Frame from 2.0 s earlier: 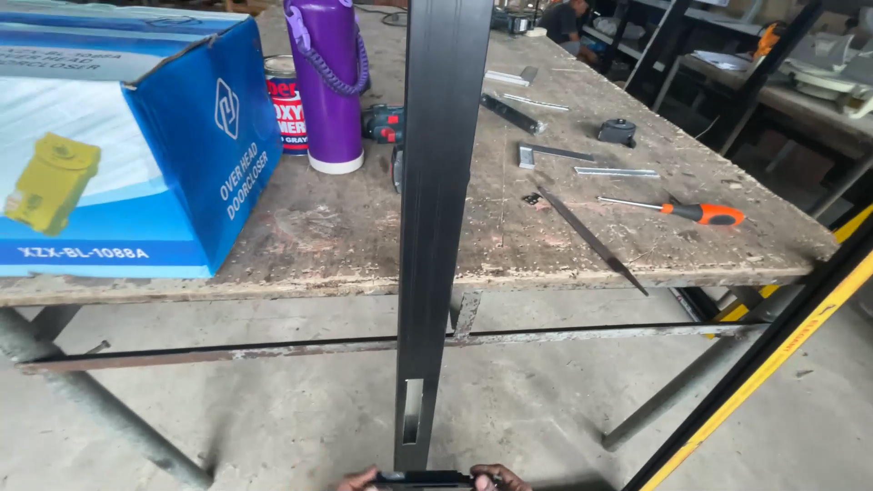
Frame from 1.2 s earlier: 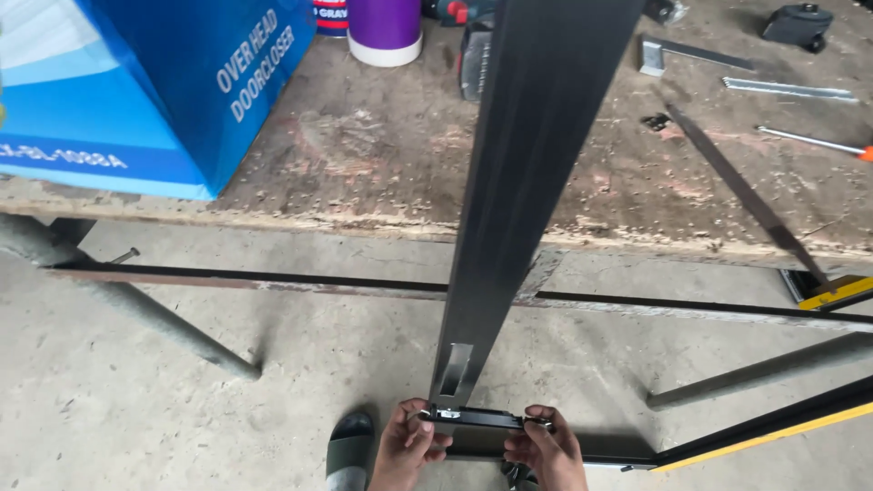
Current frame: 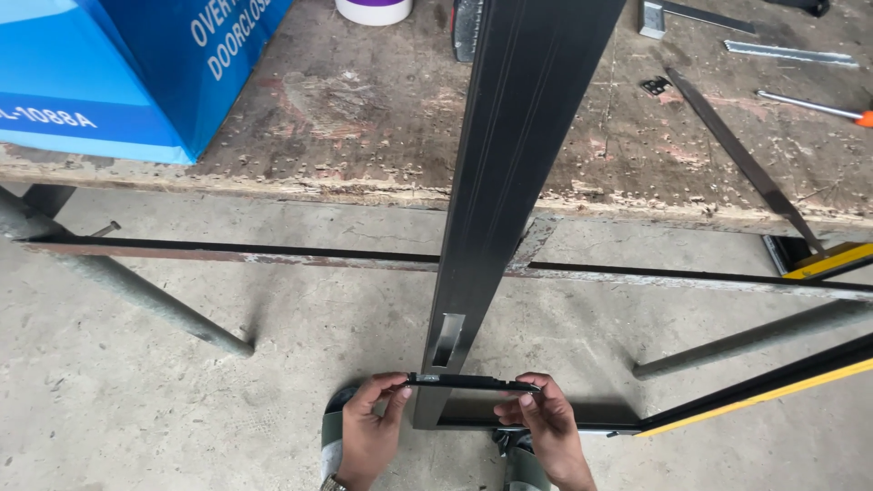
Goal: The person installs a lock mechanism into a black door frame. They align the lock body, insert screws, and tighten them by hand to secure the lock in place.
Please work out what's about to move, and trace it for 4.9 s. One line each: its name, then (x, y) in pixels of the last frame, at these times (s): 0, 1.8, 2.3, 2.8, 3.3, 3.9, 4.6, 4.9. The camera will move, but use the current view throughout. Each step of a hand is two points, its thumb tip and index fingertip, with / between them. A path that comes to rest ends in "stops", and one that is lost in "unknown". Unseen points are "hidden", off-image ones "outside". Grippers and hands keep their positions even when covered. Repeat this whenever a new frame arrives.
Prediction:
black flush lock mechanism: (473, 383) (399, 429) (426, 471) (426, 472) (430, 471) (450, 429) (397, 455) (398, 460)
left hand: (408, 391)/(407, 377) (387, 382)/(387, 375) (453, 422)/(447, 418) (450, 421)/(450, 419) (457, 419)/(456, 422) (463, 434)/(460, 415) (457, 440)/(443, 423) (456, 442)/(441, 433)
right hand: (523, 396)/(518, 382) (433, 468)/(428, 462) (456, 426)/(446, 428) (460, 425)/(455, 421) (463, 420)/(457, 427) (466, 418)/(463, 420) (460, 429)/(455, 428) (464, 432)/(455, 433)

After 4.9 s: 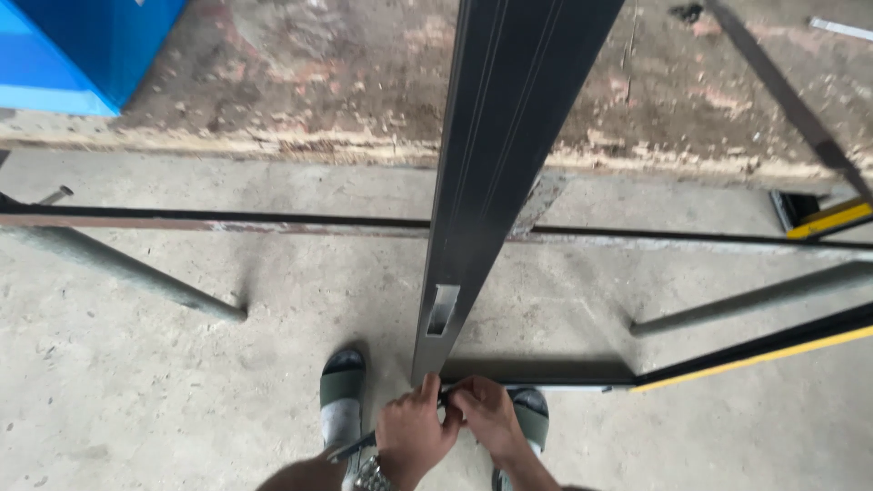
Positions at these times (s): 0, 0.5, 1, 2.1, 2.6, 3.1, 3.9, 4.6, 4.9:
black flush lock mechanism: (391, 426) (409, 412) (421, 438) (425, 432) (426, 433) (424, 431) (428, 432) (444, 384) (431, 377)
left hand: (451, 405)/(435, 398) (450, 398)/(439, 387) (438, 379)/(448, 396) (444, 380)/(439, 380) (446, 387)/(443, 385) (445, 383)/(442, 384) (445, 382)/(445, 383) (408, 356)/(406, 346) (425, 388)/(418, 370)
right hand: (459, 397)/(449, 398) (458, 386)/(455, 395) (454, 391)/(443, 383) (452, 390)/(448, 393) (452, 394)/(446, 392) (452, 393)/(445, 388) (449, 394)/(447, 390) (443, 410)/(450, 414) (477, 368)/(463, 384)

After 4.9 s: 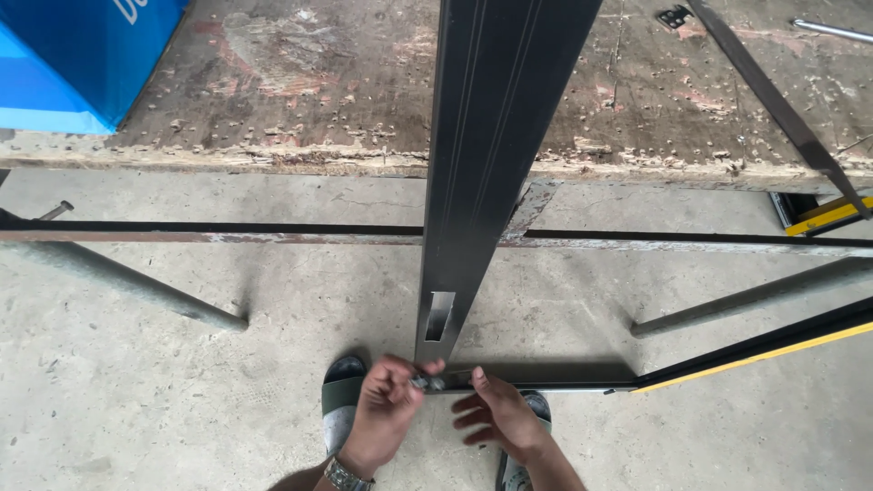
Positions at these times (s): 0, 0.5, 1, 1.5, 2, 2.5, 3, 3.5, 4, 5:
black flush lock mechanism: (427, 382) (493, 360) (470, 377) (459, 395) (445, 398) (440, 401) (445, 400) (451, 399) (447, 400) (467, 376)
left hand: (421, 392)/(413, 375) (464, 434)/(465, 382) (455, 407)/(458, 394) (447, 404)/(457, 374) (422, 385)/(441, 374) (401, 370)/(425, 370) (423, 380)/(436, 369) (441, 399)/(453, 390) (443, 399)/(452, 390) (445, 401)/(448, 385)
right hand: (474, 372)/(460, 389) (492, 369)/(497, 326) (466, 397)/(465, 373) (455, 409)/(454, 381) (447, 401)/(434, 394) (443, 401)/(435, 398) (444, 399)/(433, 395) (440, 403)/(432, 397) (451, 404)/(434, 394) (492, 368)/(467, 370)

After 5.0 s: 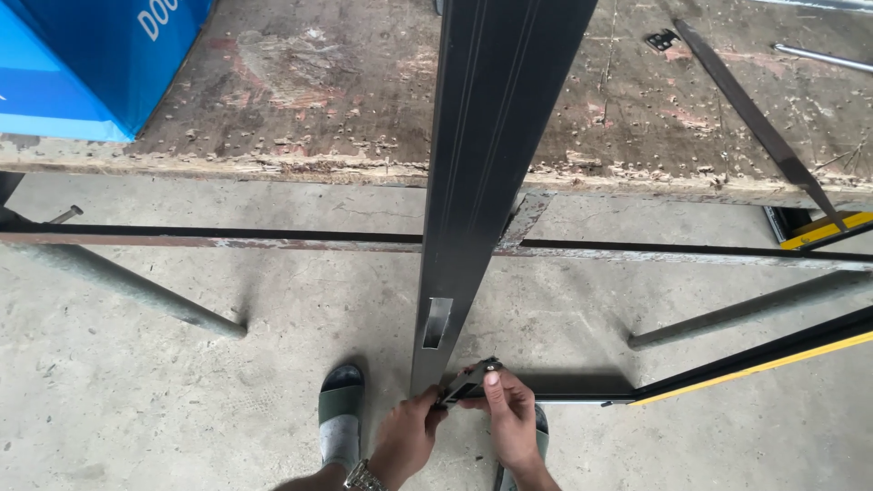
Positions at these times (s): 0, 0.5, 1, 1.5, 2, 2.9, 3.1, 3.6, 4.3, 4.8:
black flush lock mechanism: (465, 385) (437, 360) (441, 343) (436, 333) (433, 326) (432, 322) (433, 336) (435, 354) (390, 361) (399, 352)
left hand: (444, 410)/(446, 394) (438, 398)/(444, 385) (438, 388)/(437, 379) (429, 362)/(420, 358) (427, 353)/(423, 357) (432, 356)/(426, 360) (430, 366)/(422, 370) (429, 382)/(425, 387) (408, 386)/(402, 377) (413, 379)/(409, 383)
right hand: (491, 376)/(466, 378) (457, 395)/(456, 367) (447, 399)/(439, 390) (444, 401)/(437, 391) (437, 405)/(430, 398) (449, 394)/(443, 387) (462, 381)/(463, 358) (443, 376)/(446, 352) (456, 365)/(464, 343) (473, 365)/(468, 344)

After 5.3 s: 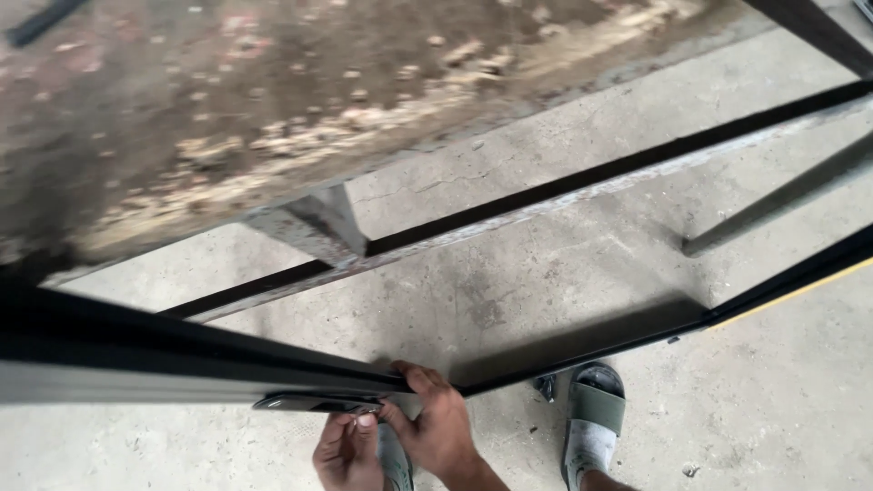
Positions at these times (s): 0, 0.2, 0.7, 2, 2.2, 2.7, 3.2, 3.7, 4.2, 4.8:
black flush lock mechanism: (321, 404) (335, 401) (346, 391) (332, 387) (331, 387) (329, 389) (331, 389) (329, 391) (324, 383) (324, 380)
left hand: (367, 418)/(361, 414) (367, 420)/(367, 414) (362, 410)/(361, 407) (365, 403)/(362, 410) (364, 404)/(359, 412) (360, 404)/(361, 410) (361, 403)/(361, 414) (355, 407)/(358, 415) (345, 410)/(350, 415) (346, 405)/(345, 403)
right hand: (378, 400)/(392, 366) (376, 403)/(390, 368) (373, 401)/(391, 362) (376, 398)/(389, 360) (377, 400)/(389, 360) (375, 401)/(386, 364) (375, 406)/(388, 363) (361, 414)/(386, 359) (363, 407)/(398, 384) (360, 404)/(363, 401)

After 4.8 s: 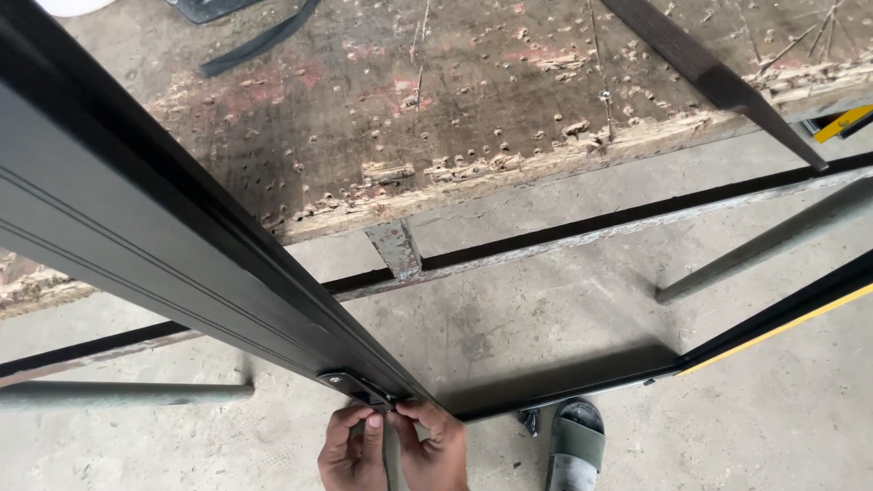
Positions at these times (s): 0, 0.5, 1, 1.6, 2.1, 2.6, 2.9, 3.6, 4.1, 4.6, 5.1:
black flush lock mechanism: (356, 390) (356, 392) (356, 391) (375, 386) (391, 391) (398, 394) (393, 395) (389, 406) (384, 405) stops
left hand: (374, 416)/(371, 414) (381, 418)/(369, 417) (379, 414)/(372, 420) (389, 413)/(363, 393) (375, 421)/(365, 437) (378, 422)/(359, 383) (377, 423)/(372, 393) (386, 429)/(378, 406) (386, 425)/(374, 398) stops
right hand: (390, 414)/(394, 411) (388, 413)/(412, 418) (397, 412)/(410, 425) (391, 413)/(412, 374) (401, 416)/(428, 380) (400, 423)/(428, 366) (394, 420)/(416, 369) (391, 425)/(414, 389) (382, 436)/(411, 396) (383, 434)/(396, 430) (386, 431)/(399, 426)

